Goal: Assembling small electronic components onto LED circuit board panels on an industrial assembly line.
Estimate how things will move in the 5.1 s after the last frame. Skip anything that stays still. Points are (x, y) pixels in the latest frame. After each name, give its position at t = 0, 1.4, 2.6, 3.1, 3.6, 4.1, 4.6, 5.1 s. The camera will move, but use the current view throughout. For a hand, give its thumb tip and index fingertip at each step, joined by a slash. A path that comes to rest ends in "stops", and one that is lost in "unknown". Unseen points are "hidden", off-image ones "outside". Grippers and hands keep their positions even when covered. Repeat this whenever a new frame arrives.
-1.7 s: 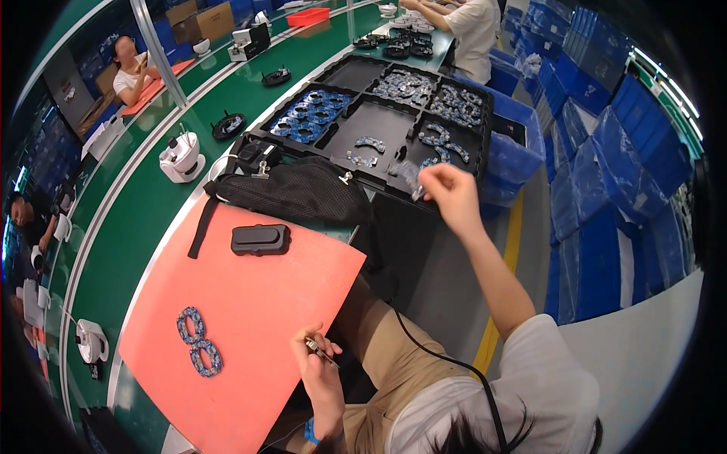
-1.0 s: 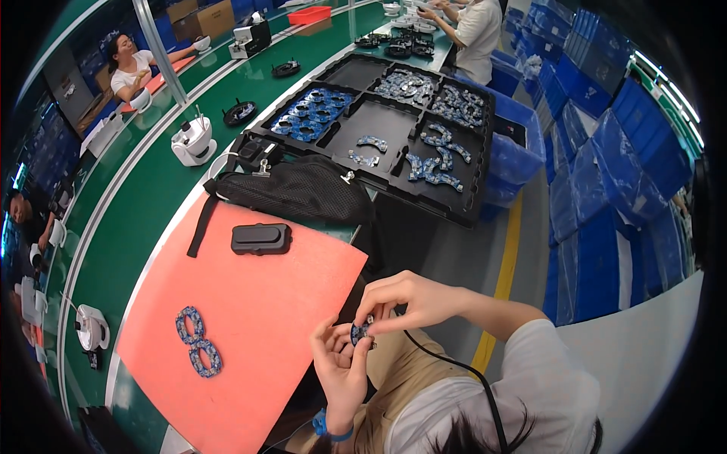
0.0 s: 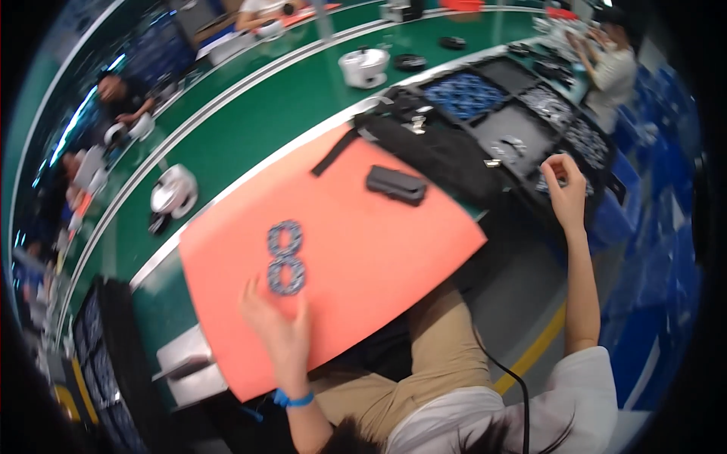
pair of blue circuit board rings: (286, 258) (288, 282) (303, 299) (307, 297) (411, 323) (410, 311) (470, 311) (497, 306)
left hand: (299, 296)/(256, 280) (313, 283)/(302, 280) (314, 305)/(298, 281) (315, 302)/(299, 277) (417, 324)/(394, 311) (399, 319)/(394, 282) (459, 323)/(457, 299) (483, 322)/(472, 284)
right hand: (543, 168)/(545, 170) (270, 250)/(287, 268) (526, 130)/(539, 131) (548, 157)/(551, 156) (434, 346)/(423, 332) (593, 193)/(592, 196) (525, 278)/(520, 270) (507, 317)/(501, 308)

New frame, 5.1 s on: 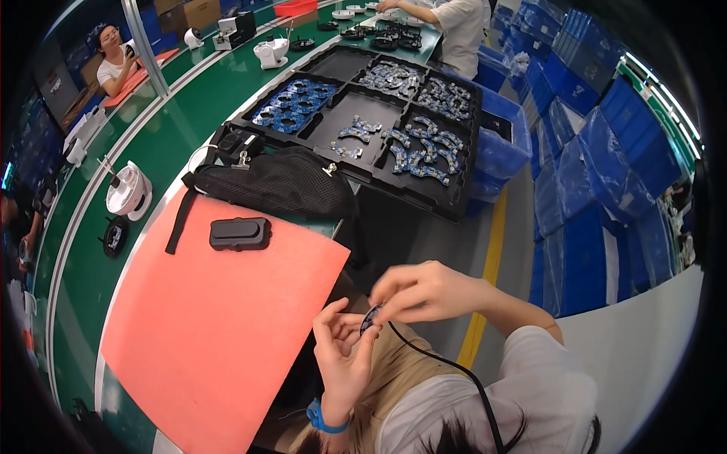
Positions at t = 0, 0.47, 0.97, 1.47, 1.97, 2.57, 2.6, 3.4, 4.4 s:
six-ring blue circuit board panel: hidden hidden hidden hidden hidden hidden hidden (189, 420) (174, 364)
pair of blue circuit board rings: (370, 319) (434, 172) (434, 181) hidden hidden hidden hidden hidden hidden
left hand: (375, 329)/(345, 300) (324, 340)/(285, 317) (299, 360)/(263, 344) (236, 393)/(226, 391) outside unknown
right hand: (394, 320)/(380, 316) (448, 170)/(455, 170) (442, 186)/(451, 184) (299, 287)/(286, 281) (258, 340)/(238, 333) (253, 340)/(235, 332) (254, 340)/(235, 332) (196, 353)/(179, 341) (166, 311)/(175, 325)

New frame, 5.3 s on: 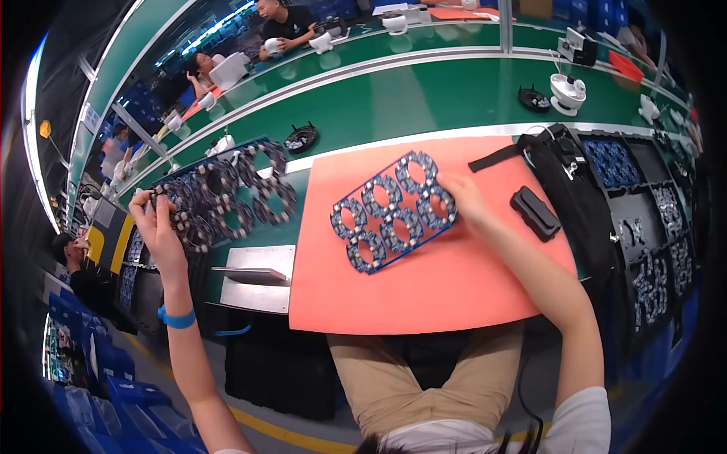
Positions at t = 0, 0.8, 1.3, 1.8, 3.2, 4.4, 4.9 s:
six-ring blue circuit board panel: (393, 211) (400, 209) (391, 256) (395, 245) stops
six-ring blue circuit board panel: (222, 195) (261, 226) stops
left hand: (161, 195)/(155, 191) (241, 197)/(234, 186) (367, 190)/(399, 200) (365, 188)/(389, 191) (363, 186)/(394, 191) (359, 190)/(389, 191) (358, 190)/(391, 192)
right hand: (439, 173)/(432, 188) (440, 162)/(436, 178) (408, 192)/(413, 209) (402, 190)/(401, 181) (385, 199)/(384, 189) (382, 213)/(379, 206) (396, 205)/(396, 197)

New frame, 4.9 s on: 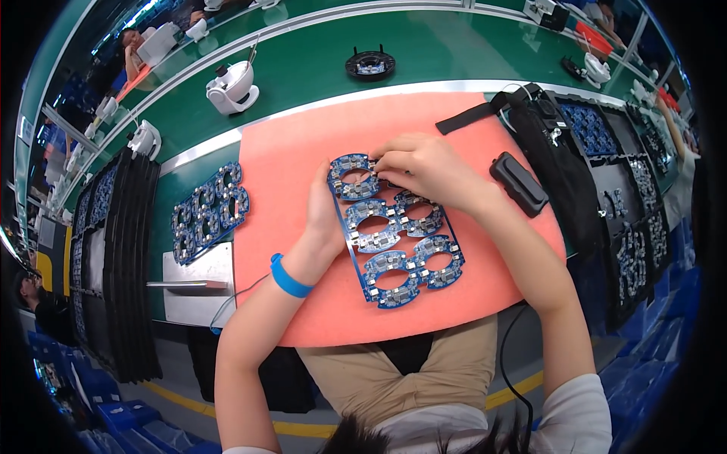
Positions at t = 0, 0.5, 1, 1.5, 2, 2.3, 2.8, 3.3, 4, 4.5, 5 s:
six-ring blue circuit board panel: (395, 228) (396, 228) (398, 228) (397, 229) (396, 230) (394, 228) (391, 223) (389, 221) (387, 211) (384, 207) (375, 199)
left hand: (330, 159)/(372, 159) (329, 157)/(367, 157) (334, 161)/(370, 155) (330, 159)/(363, 152) (331, 160)/(362, 151) (326, 158)/(357, 147) (320, 156)/(350, 143) (321, 155)/(352, 147) (330, 155)/(363, 144) (320, 153)/(348, 141) (312, 152)/(343, 136)
right hand: (384, 176)/(382, 165) (366, 187)/(362, 174) (397, 175)/(394, 165) (391, 178)/(391, 165) (391, 166)/(388, 156) (395, 164)/(390, 154) (403, 152)/(400, 144) (414, 153)/(409, 146) (415, 158)/(413, 147) (400, 158)/(392, 148) (397, 171)/(390, 157)

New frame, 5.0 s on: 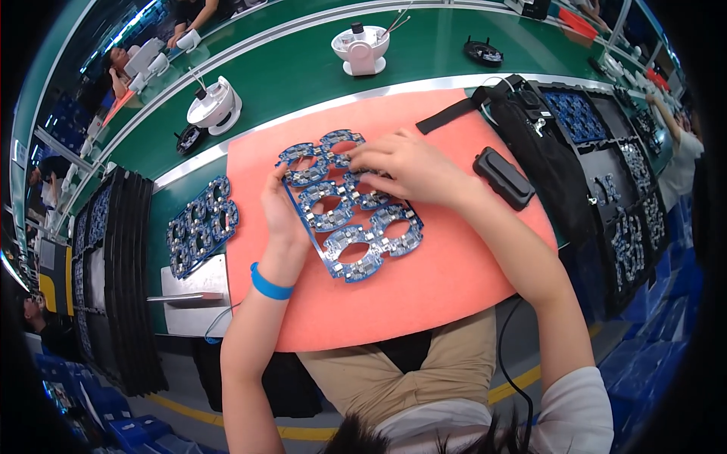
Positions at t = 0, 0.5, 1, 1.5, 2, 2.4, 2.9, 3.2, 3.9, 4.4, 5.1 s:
six-ring blue circuit board panel: (349, 204) (346, 204) (346, 205) (349, 203) (349, 205) (351, 201) (351, 200) (329, 193) stops
left hand: (285, 164)/(314, 146) (282, 168)/(308, 148) (283, 168)/(312, 149) (280, 159)/(326, 144) (281, 160)/(328, 148) (286, 160)/(335, 150) (285, 157)/(331, 146) (264, 155)/(311, 136) (263, 158)/(307, 137) (265, 155)/(311, 135) (268, 155)/(315, 135)
right hand: (367, 176)/(360, 163) (357, 186)/(347, 175) (348, 193)/(349, 184) (330, 199)/(325, 186) (326, 218)/(316, 210) (322, 206)/(317, 195) (324, 206)/(318, 197) (339, 209)/(327, 201) (341, 234)/(328, 222) (338, 245)/(331, 237) (358, 249)/(352, 243)

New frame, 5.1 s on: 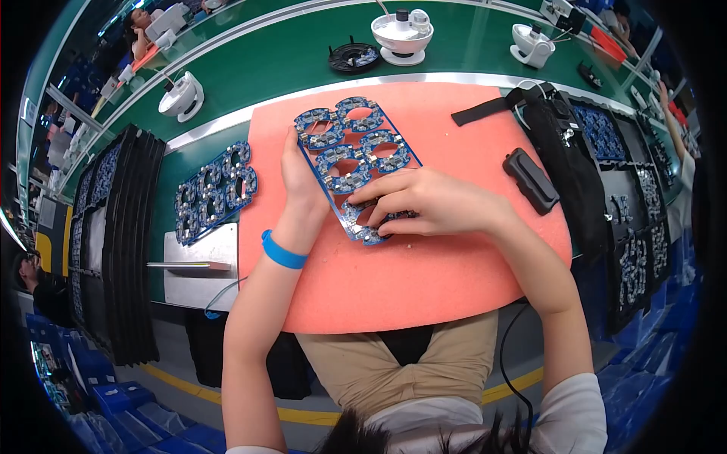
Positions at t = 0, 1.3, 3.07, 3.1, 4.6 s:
left hand: (301, 122)/(353, 108) (300, 123)/(347, 110) (305, 127)/(349, 116) (299, 125)/(343, 114) (294, 130)/(334, 119)
right hand: (388, 231)/(381, 223) (371, 189)/(365, 179) (390, 185)/(386, 178) (392, 189)/(387, 183) (408, 179)/(403, 166)

